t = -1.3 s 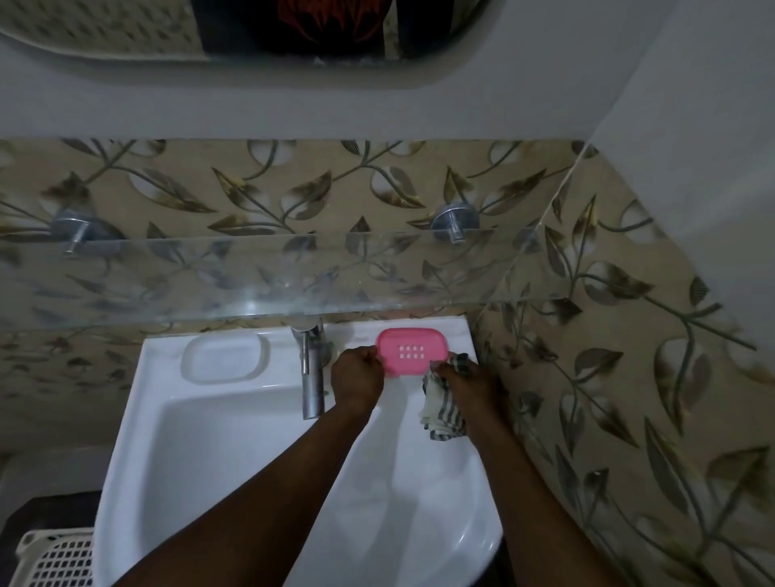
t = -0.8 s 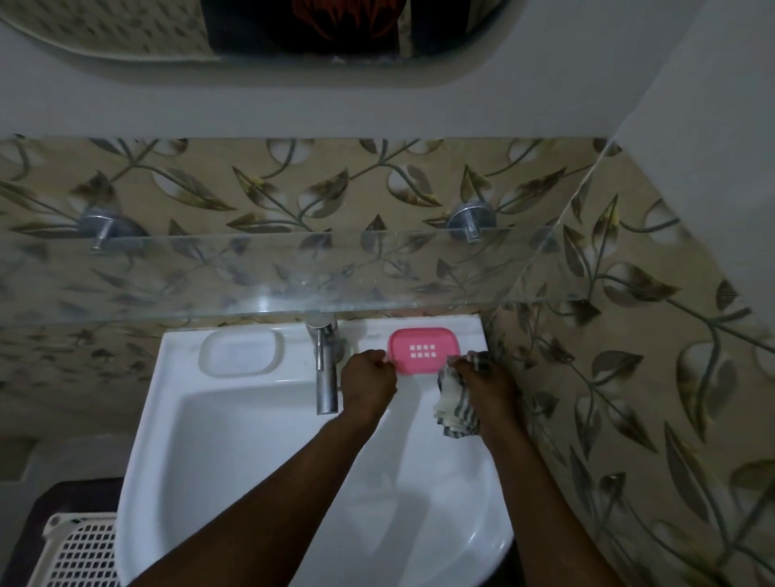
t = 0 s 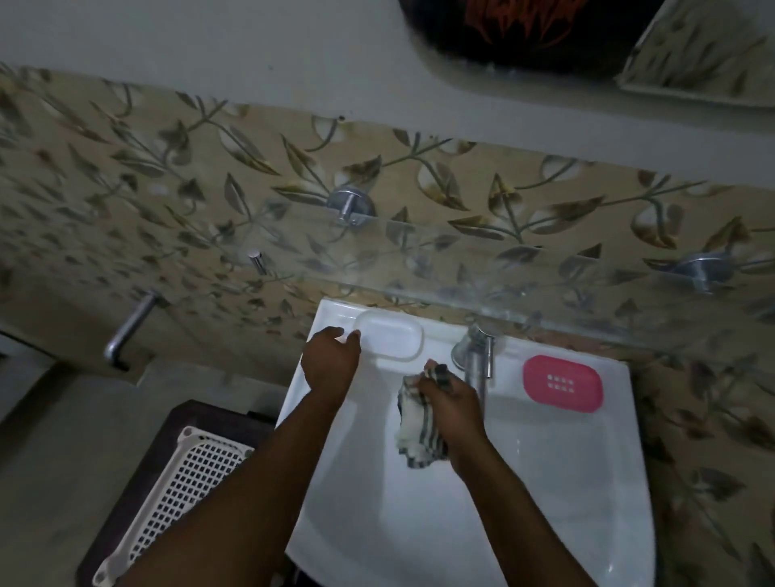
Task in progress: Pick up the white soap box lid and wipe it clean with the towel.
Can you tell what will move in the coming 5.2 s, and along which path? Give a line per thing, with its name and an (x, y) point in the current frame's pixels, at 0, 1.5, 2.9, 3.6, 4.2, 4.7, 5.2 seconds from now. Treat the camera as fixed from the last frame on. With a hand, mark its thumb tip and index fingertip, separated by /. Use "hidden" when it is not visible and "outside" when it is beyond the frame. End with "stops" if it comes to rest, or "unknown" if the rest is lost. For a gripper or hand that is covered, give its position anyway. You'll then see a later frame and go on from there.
white patterned soap box lid: (387, 335) (408, 437) (395, 456) (407, 441) (412, 443) (410, 444) (413, 433)
green checked towel: (420, 419) (493, 552) (472, 571) (450, 486) (424, 457) (414, 462) (407, 462)
left hand: (355, 327)/(343, 332) (372, 440)/(379, 418) (348, 414)/(371, 411) (386, 399)/(430, 383) (384, 398)/(450, 413) (385, 396)/(441, 406) (384, 391)/(438, 399)
right hand: (415, 379)/(417, 369) (487, 500)/(489, 492) (452, 513)/(447, 478) (427, 437)/(437, 409) (425, 414)/(431, 398) (407, 419)/(409, 402) (400, 444)/(401, 430)

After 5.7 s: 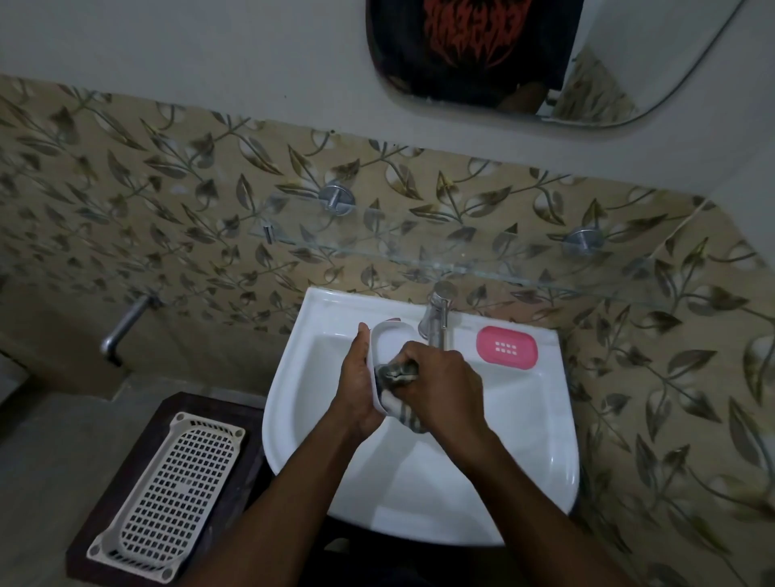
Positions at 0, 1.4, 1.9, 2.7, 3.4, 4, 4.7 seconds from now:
white patterned soap box lid: (392, 358) (415, 360) (417, 363) (436, 342) (445, 337) (434, 336) (421, 358)
green checked towel: (398, 391) (416, 410) (419, 416) (421, 399) (423, 416) (409, 399) (460, 408)
left hand: (363, 325)/(403, 328) (392, 326)/(416, 324) (397, 325)/(421, 321) (374, 313)/(435, 337) (439, 340)/(446, 342) (407, 341)/(432, 354) (420, 325)/(444, 321)
right hand: (395, 365)/(398, 359) (410, 397)/(421, 375) (409, 400)/(416, 379) (426, 407)/(411, 385) (416, 373)/(419, 360) (402, 355)/(402, 361) (453, 380)/(437, 363)

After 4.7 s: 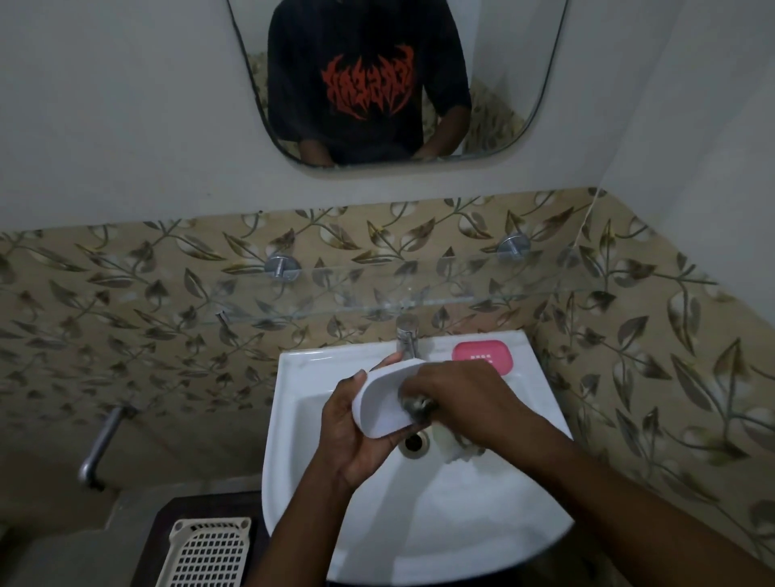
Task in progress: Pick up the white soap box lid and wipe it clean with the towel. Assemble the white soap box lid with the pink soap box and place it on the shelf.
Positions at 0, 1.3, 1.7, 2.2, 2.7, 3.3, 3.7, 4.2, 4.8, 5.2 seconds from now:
pink soap box base: (483, 356) (483, 356) (483, 356) (483, 356) (483, 356) (483, 356) (483, 356) (479, 354) (496, 366) (474, 381)
white patterned soap box lid: (391, 398) (326, 444) (321, 490) (304, 451) (303, 413) (460, 376) (469, 375) (465, 378) (432, 396) (425, 380)
green checked towel: (443, 434) (406, 440) (361, 380) (335, 360) (343, 369) stops
left hand: (379, 369)/(406, 356) (294, 425)/(318, 414) (287, 483)/(320, 462) (271, 434)/(305, 428) (269, 404)/(302, 392) (462, 378)/(440, 356) (474, 396)/(448, 360) (470, 401)/(445, 361) (413, 380)/(437, 367) (398, 372)/(427, 354)
right hand: (428, 410)/(409, 398) (417, 404)/(408, 405) (353, 364)/(362, 361) (337, 380)/(338, 360) (327, 362)/(325, 373) (494, 374)/(491, 371) (509, 372)/(503, 368) (506, 374)/(502, 371) (517, 386)/(514, 377) (443, 417)/(456, 404)

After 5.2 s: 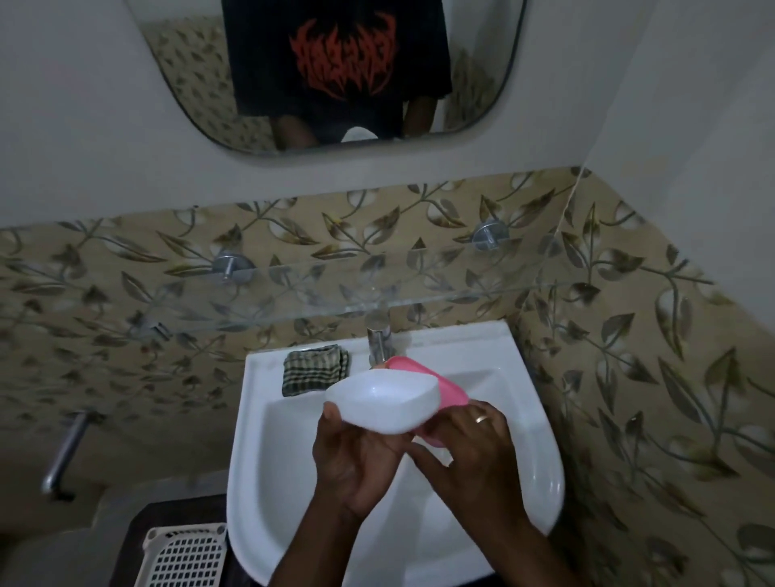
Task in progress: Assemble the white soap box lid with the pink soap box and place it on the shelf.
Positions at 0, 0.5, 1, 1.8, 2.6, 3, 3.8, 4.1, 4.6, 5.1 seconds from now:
pink soap box base: (442, 393) (395, 411) (392, 398) (395, 393) (394, 391) (391, 397) (392, 397) (390, 394) (376, 334) (371, 282)
white patterned soap box lid: (384, 399) (426, 378) (417, 373) (409, 364) (411, 365) (408, 369) (404, 370) (398, 365) (373, 308) (369, 253)
left hand: (347, 399)/(390, 365) (362, 396)/(381, 360) (381, 378)/(371, 352) (372, 367)/(379, 373) (370, 366)/(382, 370) (370, 369)/(376, 376) (369, 366)/(377, 368) (365, 363)/(371, 369) (329, 323)/(315, 307) (350, 288)/(324, 253)
right hand: (406, 437)/(421, 422) (402, 409)/(463, 341) (409, 406)/(423, 341) (398, 383)/(415, 332) (400, 386)/(418, 331) (396, 389)/(415, 335) (394, 390)/(408, 341) (385, 384)/(402, 330) (386, 346)/(412, 278) (392, 294)/(400, 229)

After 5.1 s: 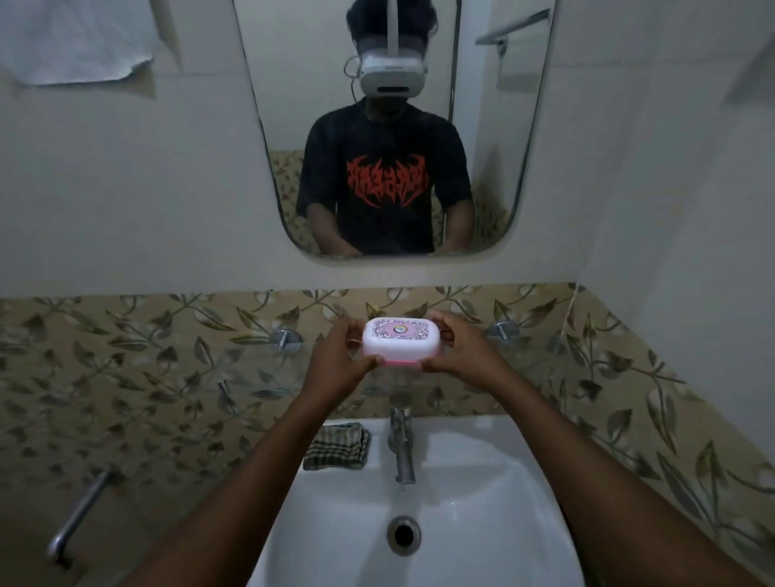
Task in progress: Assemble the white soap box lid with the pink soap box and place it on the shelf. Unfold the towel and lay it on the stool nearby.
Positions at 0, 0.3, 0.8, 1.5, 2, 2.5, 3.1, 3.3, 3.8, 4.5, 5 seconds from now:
green checked towel: (338, 447) (338, 447) (338, 447) (338, 447) (333, 447) (273, 488) (266, 495) (260, 507) (192, 538) outside outside
left hand: (384, 363)/(366, 333) (385, 368)/(368, 339) (353, 367)/(343, 368) (300, 452)/(299, 460) (314, 450)/(314, 462) (247, 507)/(244, 501) (283, 522)/(266, 500) (263, 517)/(264, 510) outside/(119, 572) outside outside
right hand: (418, 372)/(428, 319) (422, 376)/(422, 328) (418, 354)/(436, 321) (348, 449)/(356, 452) (347, 444)/(351, 455) (294, 478)/(293, 475) (265, 482)/(265, 483) (256, 494)/(259, 501) (248, 497)/(243, 483) outside outside

